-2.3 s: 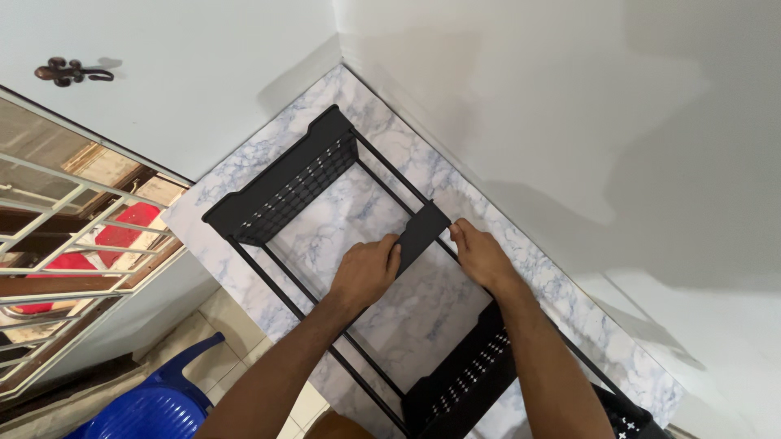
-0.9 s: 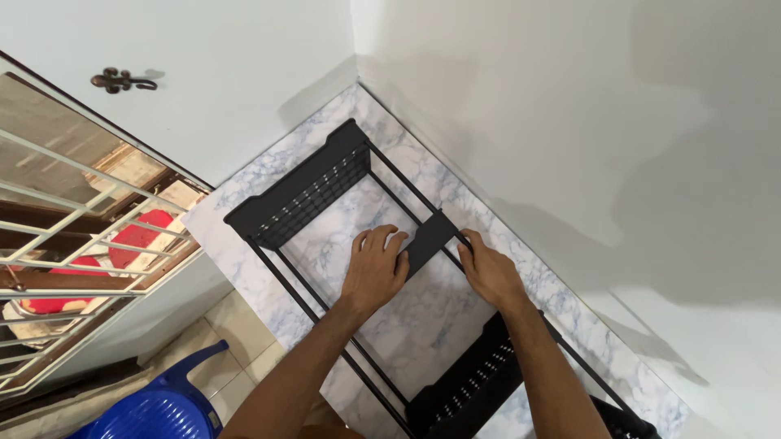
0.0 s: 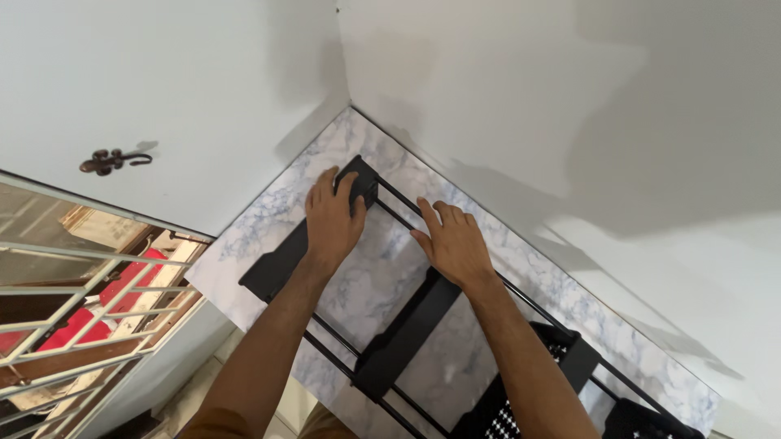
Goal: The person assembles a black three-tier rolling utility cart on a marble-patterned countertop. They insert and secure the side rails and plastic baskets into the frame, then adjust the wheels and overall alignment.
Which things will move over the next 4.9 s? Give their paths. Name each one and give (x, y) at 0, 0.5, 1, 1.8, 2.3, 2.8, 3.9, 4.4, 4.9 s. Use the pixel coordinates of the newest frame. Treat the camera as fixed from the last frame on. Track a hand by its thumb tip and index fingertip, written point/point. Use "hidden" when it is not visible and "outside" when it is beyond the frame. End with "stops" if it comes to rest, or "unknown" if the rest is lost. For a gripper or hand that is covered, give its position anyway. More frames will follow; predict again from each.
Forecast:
black tiered rolling utility cart: (458, 372) (461, 373) (462, 368) (460, 370) (463, 373) (472, 372) (474, 352) (467, 366) (467, 368)
left hand: (358, 199)/(352, 173) (365, 195)/(369, 173) (363, 197)/(374, 173) (363, 187)/(359, 163) (365, 189)/(363, 172) (351, 203)/(352, 178) (279, 254)/(283, 252) stops
right hand: (413, 232)/(423, 198) (414, 218)/(410, 188) (404, 202)/(408, 201) (422, 229)/(414, 197) (411, 210)/(411, 205) (412, 212)/(415, 197) (319, 302)/(324, 274) (312, 321)/(306, 292) (299, 306)/(295, 312)

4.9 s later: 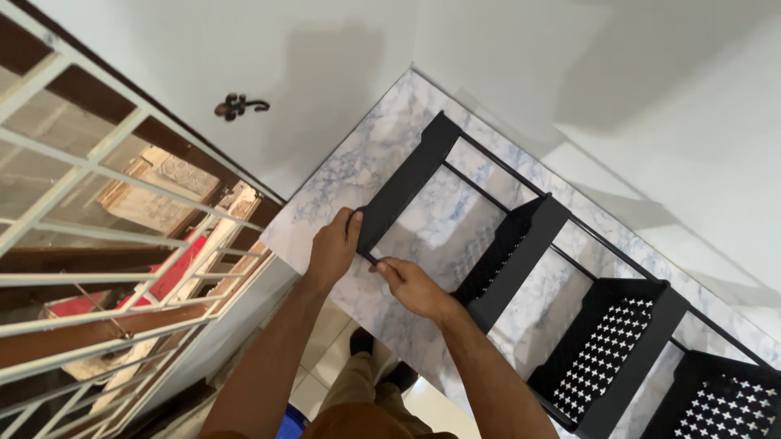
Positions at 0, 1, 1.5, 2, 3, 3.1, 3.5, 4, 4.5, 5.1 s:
black tiered rolling utility cart: (549, 311) (540, 315) (546, 315) (568, 311) (555, 307) (554, 303) (553, 302) (567, 308) stops
left hand: (359, 213)/(356, 220) (356, 213)/(354, 219) (356, 218)/(356, 219) (381, 252)/(382, 232) (444, 307)/(429, 315) (435, 306)/(423, 312) (428, 314)/(416, 311) (445, 307)/(459, 277) (476, 298)/(470, 288) (475, 297)/(470, 295)
right hand: (378, 264)/(370, 272) (370, 269)/(384, 276) (374, 269)/(383, 276) (442, 293)/(443, 280) (480, 348)/(487, 353) (480, 351)/(485, 353) (482, 352)/(482, 349) (491, 360)/(496, 344) (504, 362)/(520, 362) (505, 377)/(514, 367)

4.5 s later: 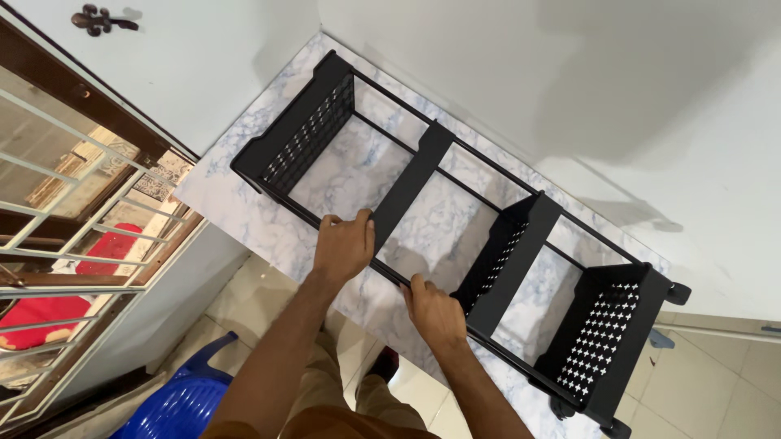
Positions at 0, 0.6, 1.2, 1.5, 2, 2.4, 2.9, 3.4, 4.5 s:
left hand: (371, 222)/(369, 217) (370, 222)/(368, 223) (372, 220)/(368, 223) (372, 219)/(370, 222) (373, 219)/(378, 199) (390, 207)/(400, 180) (440, 175)/(440, 140) (442, 160)/(443, 128) (441, 154)/(443, 124)
right hand: (405, 290)/(420, 291) (403, 301)/(413, 294) (391, 281)/(408, 286) (390, 279)/(405, 282) (407, 268)/(415, 244) (438, 213)/(448, 194) (469, 164)/(476, 143) (458, 160)/(464, 158) (450, 158)/(461, 163)

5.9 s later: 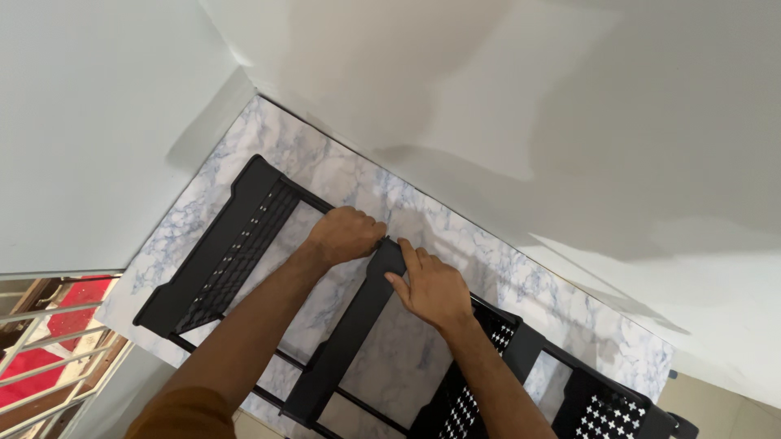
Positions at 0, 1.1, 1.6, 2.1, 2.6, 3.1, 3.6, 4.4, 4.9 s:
black tiered rolling utility cart: (412, 363) (411, 367) (417, 367) (418, 361) (425, 353) (417, 342) (418, 344) (415, 431) outside
left hand: (374, 236)/(368, 236) (373, 233)/(371, 236) (364, 249)/(364, 244) (365, 239)/(364, 234) (362, 254)/(375, 216) (319, 342)/(320, 322) (332, 388)/(283, 373) (314, 425)/(267, 399) (321, 364)/(286, 328)
right hand: (385, 276)/(404, 239) (388, 275)/(404, 238) (393, 256)/(416, 259) (396, 244)/(406, 245) (413, 277)/(425, 240) (381, 436)/(388, 405) (417, 432)/(397, 406) outside/(413, 423) (417, 414)/(411, 380)

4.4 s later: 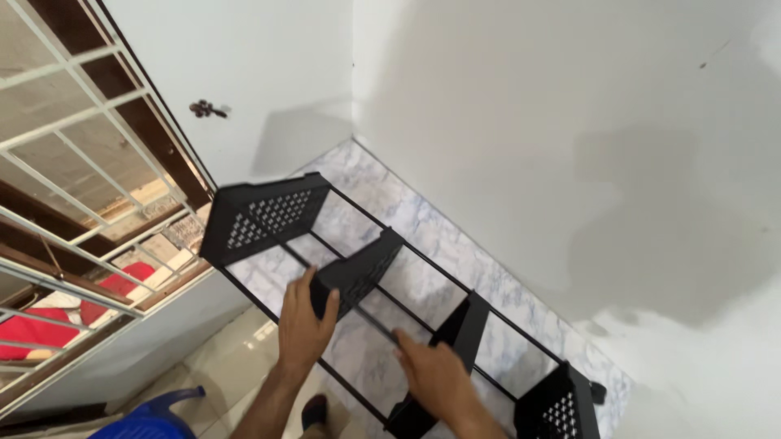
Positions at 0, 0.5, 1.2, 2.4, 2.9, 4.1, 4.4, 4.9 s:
black tiered rolling utility cart: (403, 317) (367, 335) (382, 322) (384, 297) (378, 294) (389, 281) (387, 287) (387, 292)
left hand: (335, 293)/(312, 267) (356, 249)/(341, 224) (358, 248)/(353, 219) (340, 245)/(349, 223) (333, 252)/(345, 218) (317, 241)/(305, 253) (315, 240)/(304, 252) (320, 236)/(311, 224)
right hand: (398, 356)/(398, 334) (406, 311)/(405, 304) (423, 293)/(416, 287) (388, 240)/(402, 252) (389, 241)/(401, 248) (335, 292)/(343, 302) (337, 285)/(342, 301) (340, 306)/(354, 293)

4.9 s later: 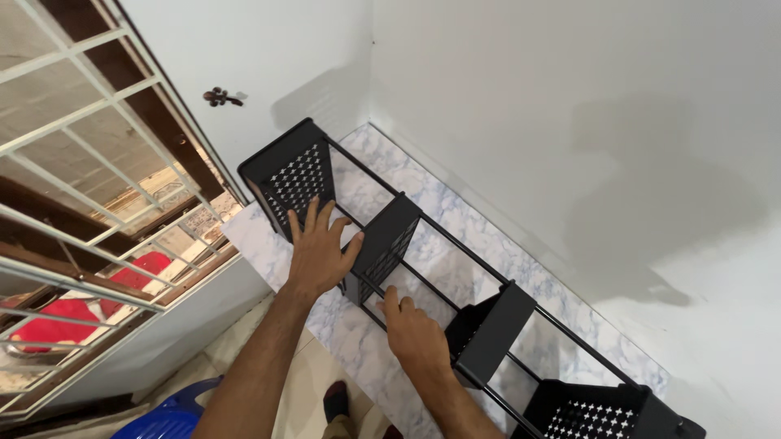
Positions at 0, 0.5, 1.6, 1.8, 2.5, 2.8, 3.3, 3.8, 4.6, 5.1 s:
left hand: (359, 236)/(347, 223) (354, 238)/(344, 228) (352, 246)/(348, 237) (331, 256)/(341, 232) (336, 255)/(336, 256) (332, 261)/(331, 261) (328, 268)/(339, 262) (376, 202)/(396, 188) (394, 212)/(385, 207) (386, 202)/(401, 193)
right hand: (383, 307)/(396, 294) (379, 296)/(382, 310) (355, 298)/(373, 287) (364, 299)/(388, 265) (353, 297)/(386, 237) (357, 295)/(387, 235) (358, 293)/(388, 236) (381, 249)/(425, 222) stops

